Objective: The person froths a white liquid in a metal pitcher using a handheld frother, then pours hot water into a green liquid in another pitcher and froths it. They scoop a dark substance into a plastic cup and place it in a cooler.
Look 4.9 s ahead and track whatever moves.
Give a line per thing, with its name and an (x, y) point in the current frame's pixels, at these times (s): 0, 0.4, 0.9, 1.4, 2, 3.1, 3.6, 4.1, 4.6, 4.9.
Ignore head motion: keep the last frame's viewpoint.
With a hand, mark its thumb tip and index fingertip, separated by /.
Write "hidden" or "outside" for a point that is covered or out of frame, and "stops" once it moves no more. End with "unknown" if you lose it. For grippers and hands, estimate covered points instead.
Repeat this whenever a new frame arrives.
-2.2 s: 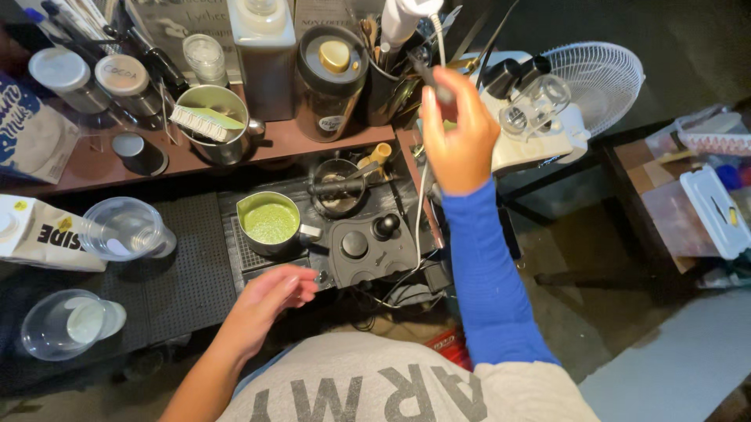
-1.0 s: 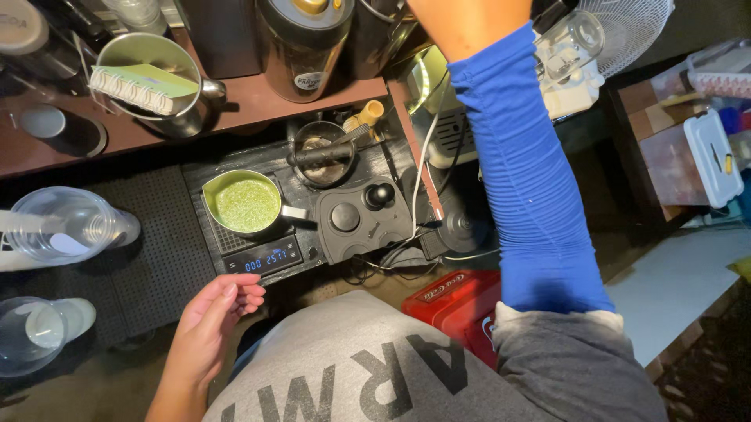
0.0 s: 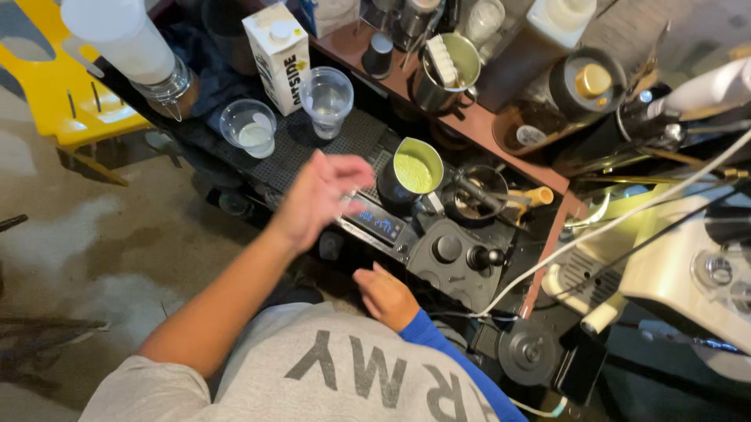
clear plastic cup with sticker: (327, 105) (325, 102) (345, 260) (320, 249) (299, 259) (284, 239) (299, 382) outside outside outside
clear plastic cup with sticker: (326, 94) (325, 93) (365, 240) (334, 221) (342, 208) (310, 139) hidden hidden hidden hidden
left hand: (315, 161)/(353, 169) (349, 113)/(296, 94) (331, 194)/(396, 235) (301, 194)/(341, 197) (294, 205)/(341, 200) (289, 209)/(304, 251) (331, 378)/(304, 398) outside outside outside
right hand: (363, 294)/(355, 275) (386, 301)/(382, 283) (429, 234)/(390, 150) (339, 210)/(320, 165) (336, 178)/(322, 162) (270, 265)/(277, 273) (218, 391)/(240, 393) outside outside outside

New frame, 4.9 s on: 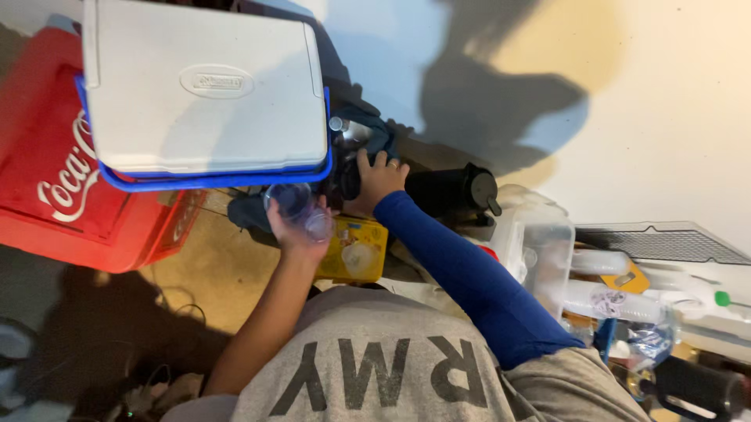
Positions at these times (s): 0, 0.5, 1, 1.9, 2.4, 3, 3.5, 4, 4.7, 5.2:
clear plastic cup with sticker: (298, 211) (299, 219) (294, 218) (292, 226) (280, 230) (286, 225) (310, 225) (310, 218) (307, 237) (336, 222)
black round jar lid: (358, 176) (369, 174) (363, 174) (485, 179) (482, 183) hidden hidden hidden hidden hidden
long metal spoon: hidden hidden hidden (361, 182) (361, 182) hidden hidden hidden (392, 198) (403, 186)
left hand: (273, 199)/(312, 197) (269, 208)/(310, 201) (264, 206)/(308, 204) (264, 211)/(311, 214) (250, 214)/(297, 213) (263, 214)/(301, 218) (292, 207)/(322, 215) (290, 206)/(322, 211) (304, 217)/(313, 214) (352, 245)/(320, 194)
right hand: (346, 207)/(366, 148) (354, 212)/(354, 153) (343, 211)/(365, 150) (445, 198)/(497, 151) (451, 198)/(496, 147) (352, 183)/(352, 184) (367, 183)/(368, 183) (358, 189)/(359, 189) (411, 191)/(404, 198) (436, 195)/(428, 199)

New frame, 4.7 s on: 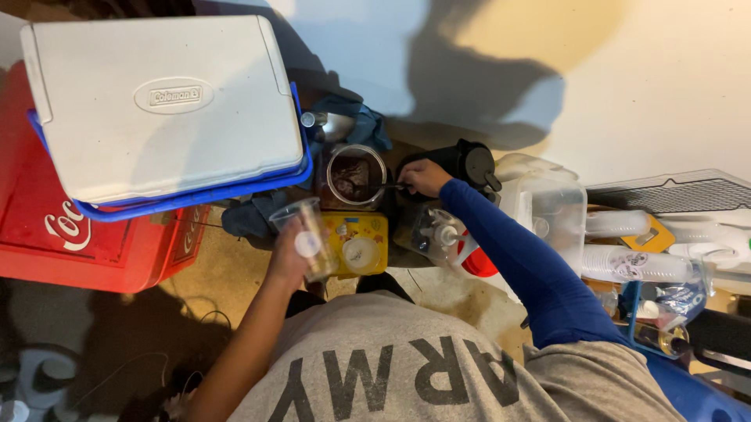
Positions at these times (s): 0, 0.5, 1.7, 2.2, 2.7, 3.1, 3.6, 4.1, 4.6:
clear plastic cup with sticker: (304, 238) (326, 222) (334, 205) (295, 233) (285, 237) (278, 234) (309, 219) (355, 171) (355, 162)
long metal spoon: (387, 185) (395, 173) (399, 174) (388, 168) (379, 164) (374, 161) (393, 174) (424, 162) (414, 169)
left hand: (296, 220)/(308, 214) (346, 243)/(306, 195) (351, 235)/(318, 181) (312, 257)/(279, 217) (304, 257)/(267, 220) (300, 255)/(260, 217) (329, 242)/(290, 199) (375, 203)/(334, 140) (372, 199)/(348, 130)
right hand: (406, 176)/(401, 184) (431, 177)/(422, 183) (439, 184)/(429, 183) (353, 183)/(359, 178) (371, 180)/(363, 174) (391, 164)/(386, 165) (427, 178)/(421, 180) (490, 178)/(481, 172) (483, 185)/(472, 179)

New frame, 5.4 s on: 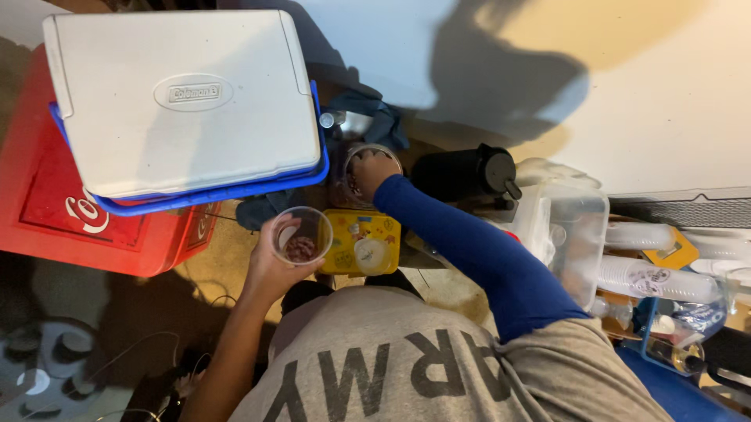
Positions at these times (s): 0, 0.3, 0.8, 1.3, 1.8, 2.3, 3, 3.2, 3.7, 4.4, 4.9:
clear plastic cup with sticker: (302, 237) (287, 237) (306, 221) (349, 198) (382, 189) (330, 217) (292, 240) (291, 238) (295, 242) (291, 257) (279, 328)
black round jar lid: hidden hidden hidden hidden hidden hidden hidden (424, 167) (365, 168) (374, 161) (363, 167)
long metal spoon: hidden hidden (396, 171) (432, 175) (477, 203) (417, 177) hidden hidden hidden hidden hidden
left hand: (322, 260)/(287, 212) (310, 257)/(273, 214) (327, 247)/(290, 198) (368, 229)/(330, 173) (401, 218)/(370, 153) (348, 246)/(312, 193) (313, 263)/(274, 221) (312, 262)/(275, 218) (316, 267)/(278, 222) (312, 279)/(272, 236) (313, 340)/(255, 322)
right hand: (358, 180)/(362, 165) (364, 192)/(364, 180) (434, 168)/(429, 169) (480, 190)/(472, 185) (554, 237)/(547, 225) (454, 174)/(449, 169) (402, 195)/(415, 174) (415, 183)/(435, 160) (393, 168)/(384, 143) (356, 185)/(381, 139) (344, 184)/(369, 138)

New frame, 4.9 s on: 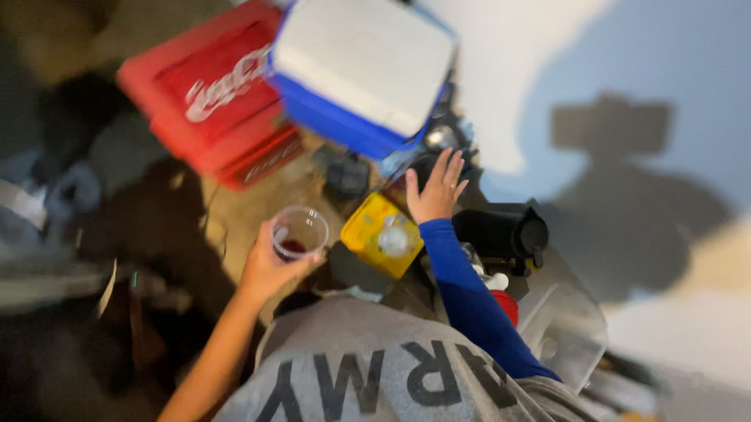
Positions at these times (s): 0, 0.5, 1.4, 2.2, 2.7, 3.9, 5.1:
clear plastic cup with sticker: (298, 234) outside outside hidden hidden hidden hidden
metal ice scoop: (440, 137) (440, 137) (440, 137) (440, 137) (437, 127) (570, 356) hidden
blue cooler with white lid: (361, 73) (361, 73) (361, 73) (361, 73) (361, 73) (354, 68) (355, 48)
left hand: (317, 261)/(283, 219) outside outside (265, 213)/(257, 195) (291, 107)/(280, 85) (313, 131)/(314, 108) (338, 6)/outside
right hand: (410, 174)/(450, 152) (250, 282)/(243, 270) (278, 251)/(286, 235) (340, 161)/(346, 168) (430, 140)/(439, 129) (495, 362)/(509, 363) (432, 161)/(476, 133)

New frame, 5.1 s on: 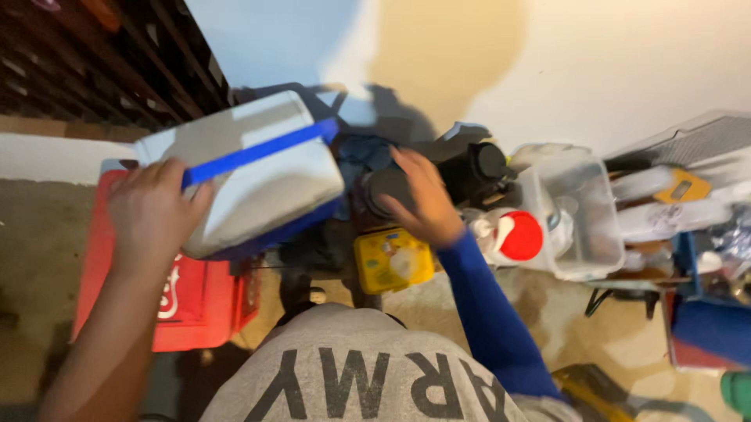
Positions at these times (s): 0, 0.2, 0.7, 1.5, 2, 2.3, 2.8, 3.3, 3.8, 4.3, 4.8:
blue cooler with white lid: (244, 176) (248, 175) (282, 159) outside (494, 357) (481, 334) (480, 314) (480, 307) (472, 303) stops
left hand: (207, 178)/(178, 186) (190, 145)/(165, 155) (331, 151)/(302, 152) (630, 371)/(630, 360) (471, 343)/(463, 332) (467, 317)/(456, 314) (457, 302)/(451, 296) (468, 279)/(467, 281) (469, 267)/(469, 270) (464, 262)/(465, 267) (461, 257)/(463, 263)
right hand: (390, 202)/(400, 158) (309, 117)/(319, 85) (435, 144)/(463, 169) outside (505, 369)/(501, 377) (493, 339)/(486, 348) (497, 298)/(492, 305) (487, 289)/(494, 289) (483, 275)/(489, 272) (478, 270)/(484, 265) (483, 265)/(491, 263)

